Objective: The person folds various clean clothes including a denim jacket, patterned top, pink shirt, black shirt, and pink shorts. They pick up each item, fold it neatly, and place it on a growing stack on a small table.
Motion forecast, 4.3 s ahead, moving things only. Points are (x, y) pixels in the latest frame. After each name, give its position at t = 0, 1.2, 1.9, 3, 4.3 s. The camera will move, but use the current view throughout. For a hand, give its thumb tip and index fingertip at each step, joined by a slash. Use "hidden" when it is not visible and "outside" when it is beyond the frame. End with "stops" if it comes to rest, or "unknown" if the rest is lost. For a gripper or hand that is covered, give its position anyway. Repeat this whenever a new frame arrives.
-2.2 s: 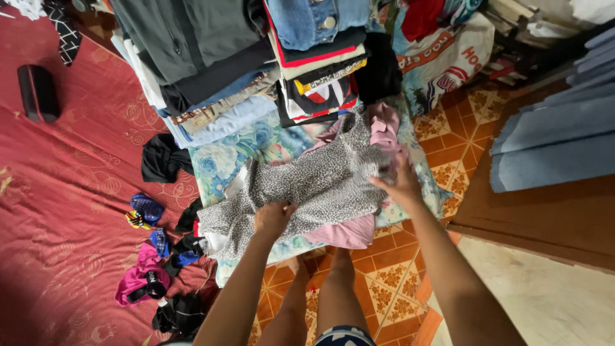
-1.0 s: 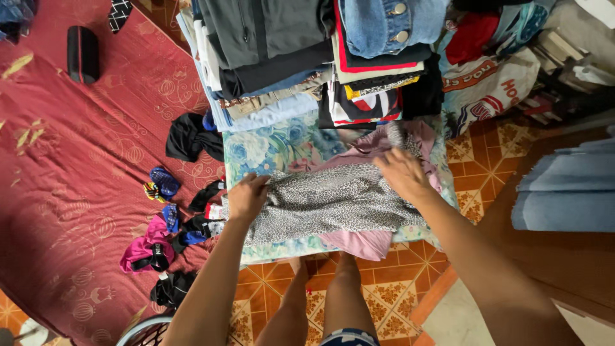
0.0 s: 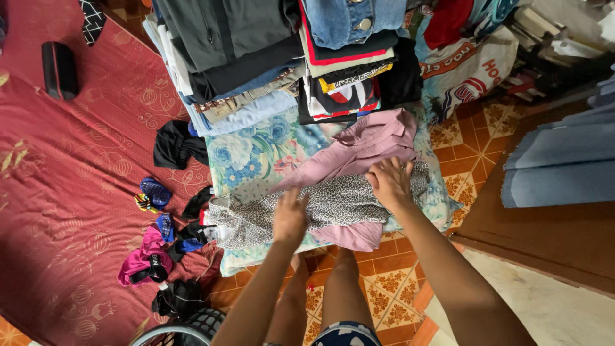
leopard-print top: (327, 205) (317, 204) (347, 197) (341, 198) (350, 193)
left hand: (300, 208)/(303, 186) (201, 218)/(197, 218) (281, 204)/(272, 185) (280, 248)/(274, 201) (291, 203)/(291, 197)
right hand: (372, 178)/(373, 174) (258, 231)/(255, 221) (300, 202)/(308, 179) (289, 242)/(290, 218) (303, 209)/(296, 201)

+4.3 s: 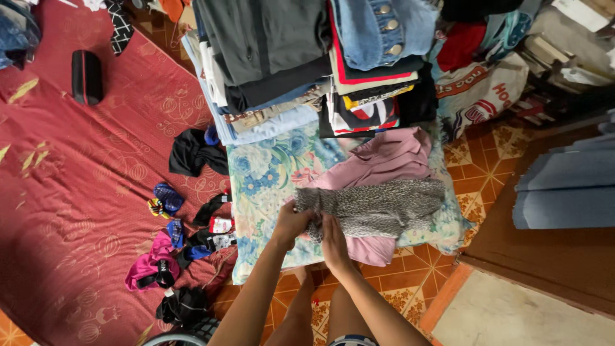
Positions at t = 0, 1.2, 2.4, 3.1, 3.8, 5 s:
leopard-print top: (370, 207) (372, 212) (481, 209) outside outside (396, 22)
light pink shirt: (375, 165) (375, 165) (375, 165) (375, 165) (375, 165) (374, 215)
left hand: (311, 212)/(311, 206) (365, 218)/(367, 195) (454, 195)/(420, 167) outside outside (375, 177)/(381, 174)
right hand: (324, 219)/(317, 210) (387, 202)/(390, 203) (465, 182)/(439, 188) outside outside/(403, 13) (389, 195)/(380, 162)

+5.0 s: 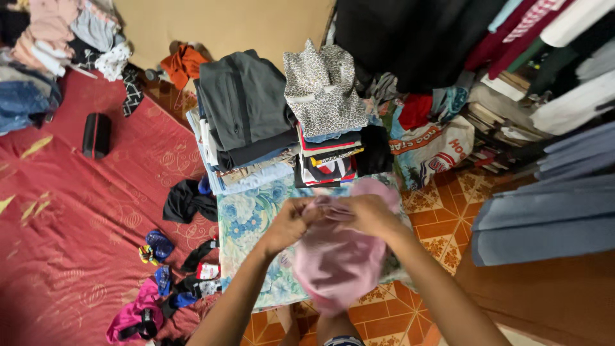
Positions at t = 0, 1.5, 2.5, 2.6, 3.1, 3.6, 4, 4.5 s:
light pink shirt: (338, 250) (300, 236) (305, 212) (308, 220) (307, 225) (303, 229) (308, 240) (308, 235)
left hand: (320, 214)/(327, 212) (239, 246)/(241, 245) (232, 240)/(229, 237) (241, 260)/(238, 261) (238, 258)/(236, 259) (236, 240)/(231, 244) (242, 269)/(238, 269) (297, 283)/(302, 262)
right hand: (340, 230)/(332, 203) (362, 251)/(363, 253) (384, 237)/(386, 243) (381, 254)/(381, 257) (377, 254)/(385, 260) (369, 230)/(370, 233) (377, 262)/(378, 261) (323, 267)/(315, 260)

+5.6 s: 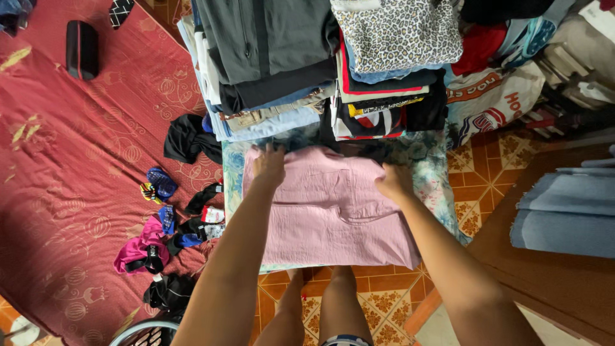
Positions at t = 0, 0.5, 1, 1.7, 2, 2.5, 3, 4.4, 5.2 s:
light pink shirt: (332, 207) (327, 237) (338, 234) (378, 234) (389, 236) (387, 236) (377, 241) outside (371, 10)
left hand: (279, 165)/(282, 150) (282, 248)/(272, 239) (271, 229)/(265, 227) (432, 254)/(422, 245) (393, 239)/(390, 216) (379, 240)/(385, 215) (376, 235)/(377, 205) outside outside
right hand: (378, 176)/(382, 162) (390, 237)/(390, 216) (335, 241)/(338, 219) (425, 224)/(409, 228) (416, 229)/(419, 229) (399, 234)/(408, 221) (397, 236)/(430, 228) outside outside

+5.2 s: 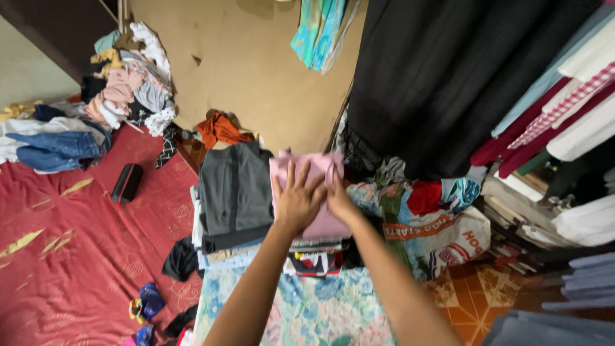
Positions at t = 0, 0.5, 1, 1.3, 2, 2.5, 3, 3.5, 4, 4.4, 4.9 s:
left hand: (324, 191)/(321, 176) (320, 194)/(318, 177) (309, 194)/(307, 193) (290, 216)/(287, 218) outside outside outside outside outside outside outside
right hand: (326, 182)/(333, 161) (325, 188)/(332, 168) (332, 191)/(336, 178) (315, 205)/(323, 185) outside outside outside outside outside outside outside

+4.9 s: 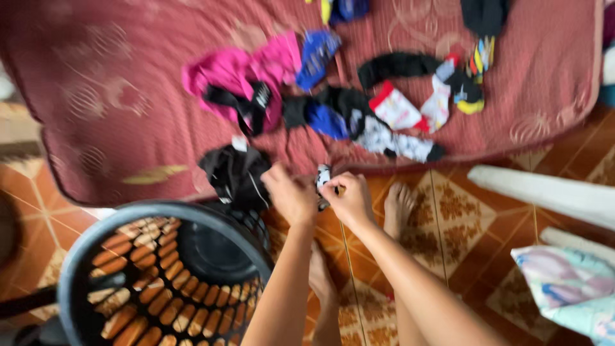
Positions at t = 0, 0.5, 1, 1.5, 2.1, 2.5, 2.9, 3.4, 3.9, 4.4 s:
black-and-white patterned sock: (324, 185) (310, 134) (362, 101) (362, 101) hidden hidden hidden hidden hidden hidden
black shorts with white stripe: (235, 175) (255, 154) (385, 50) outside (447, 48) (441, 51) (545, 49) hidden hidden hidden
magenta shorts with black waistband: (240, 85) (240, 85) (240, 85) (223, 48) (393, 52) (395, 58) (415, 108) (589, 225) hidden hidden
plain black garment: (483, 13) (483, 13) (483, 13) (483, 13) (483, 13) outside outside hidden hidden hidden
left hand: (301, 180)/(284, 165) (254, 154)/(248, 153) (332, 35)/(338, 55) (259, 79)/(242, 71) outside (414, 12)/(414, 2) (437, 22)/(419, 46) unknown
right hand: (323, 188)/(329, 189) (311, 145)/(303, 130) (366, 68)/(360, 78) (403, 22)/(391, 40) (461, 16)/(475, 23) (446, 43)/outside (452, 41)/(445, 9) outside unknown

